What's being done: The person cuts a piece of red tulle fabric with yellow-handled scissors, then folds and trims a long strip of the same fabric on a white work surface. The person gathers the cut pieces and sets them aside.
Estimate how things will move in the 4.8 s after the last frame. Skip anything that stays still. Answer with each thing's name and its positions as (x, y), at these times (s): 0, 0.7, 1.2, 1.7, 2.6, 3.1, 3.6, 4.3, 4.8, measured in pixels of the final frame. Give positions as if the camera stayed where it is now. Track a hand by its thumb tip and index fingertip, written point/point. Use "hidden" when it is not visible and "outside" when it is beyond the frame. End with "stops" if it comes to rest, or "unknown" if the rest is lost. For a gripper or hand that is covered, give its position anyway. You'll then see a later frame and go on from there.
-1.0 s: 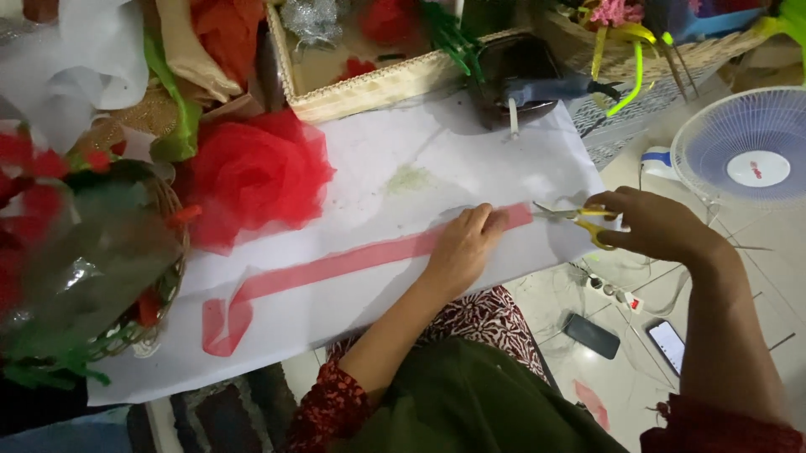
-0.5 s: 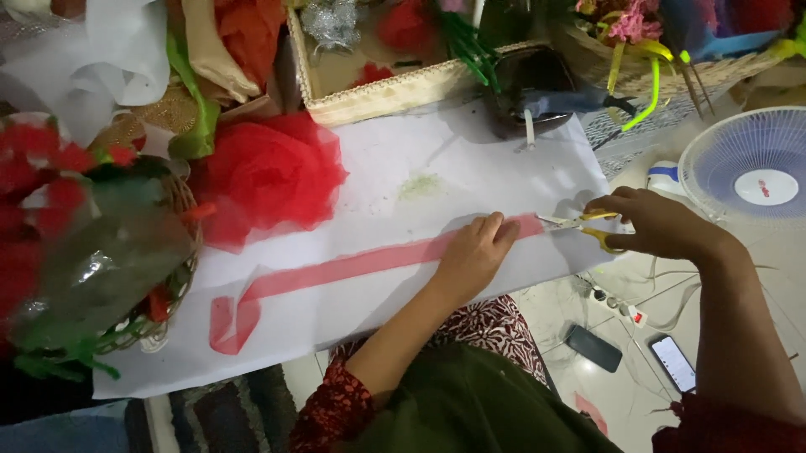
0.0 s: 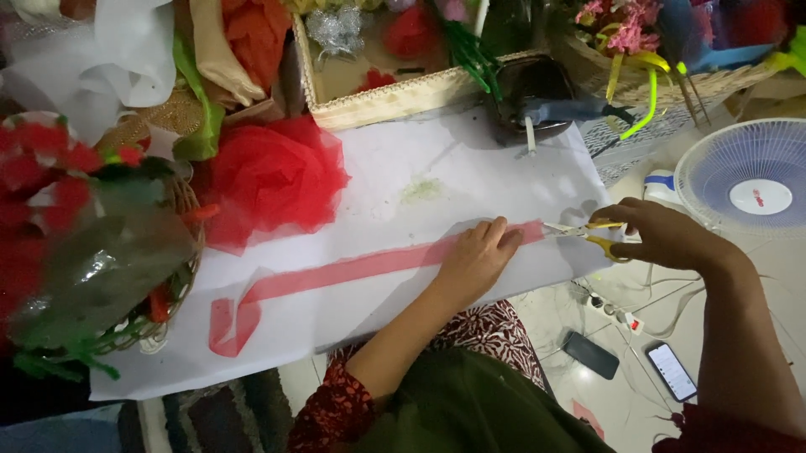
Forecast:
yellow-handled scissors: (586, 232) (581, 236) (581, 234) (579, 237) (576, 244) (572, 245) (582, 243) (578, 242) (566, 240)
left hand: (495, 249)/(512, 234) (497, 247)/(518, 231) (498, 251)/(532, 231) (504, 240)/(532, 232) (511, 242)/(536, 240) (509, 240)/(532, 245) (495, 242)/(538, 233) (405, 229)/(399, 215) (350, 282)/(345, 270)
right hand: (612, 252)/(589, 222) (608, 255)/(583, 227) (609, 252)/(585, 225) (605, 253)/(581, 228) (605, 258)/(578, 232) (601, 260)/(572, 234) (613, 259)/(586, 232) (606, 256)/(579, 230) (594, 255)/(569, 227)

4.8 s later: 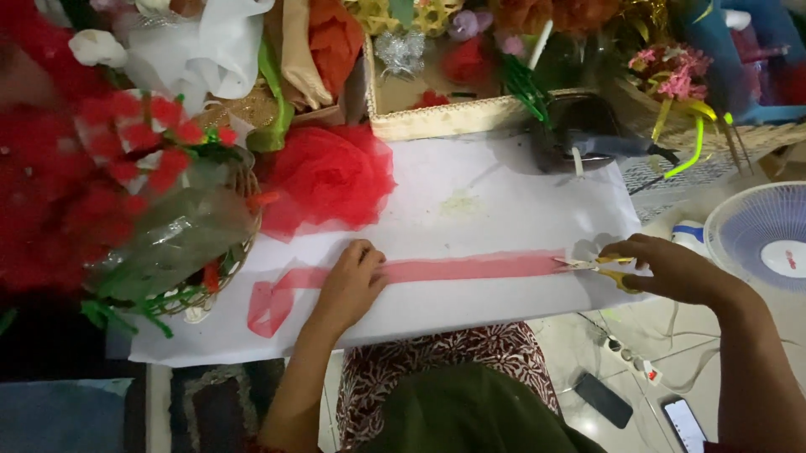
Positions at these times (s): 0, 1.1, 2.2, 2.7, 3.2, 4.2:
yellow-handled scissors: (597, 266) (574, 246) (556, 258) (525, 251) (535, 269) (507, 246)
long red tulle strip: (382, 272) (371, 271) (352, 266) (344, 262) (332, 259) (328, 262)
left hand: (385, 277)/(382, 265) (361, 278)/(358, 279) (416, 286)/(413, 258) (427, 293)/(422, 269) (432, 291)/(424, 265) (458, 283)/(452, 262)
right hand: (624, 283)/(601, 253) (592, 265)/(583, 237) (577, 282)/(568, 246) (540, 273)/(530, 244) (554, 293)/(544, 265) (526, 266)/(516, 237)

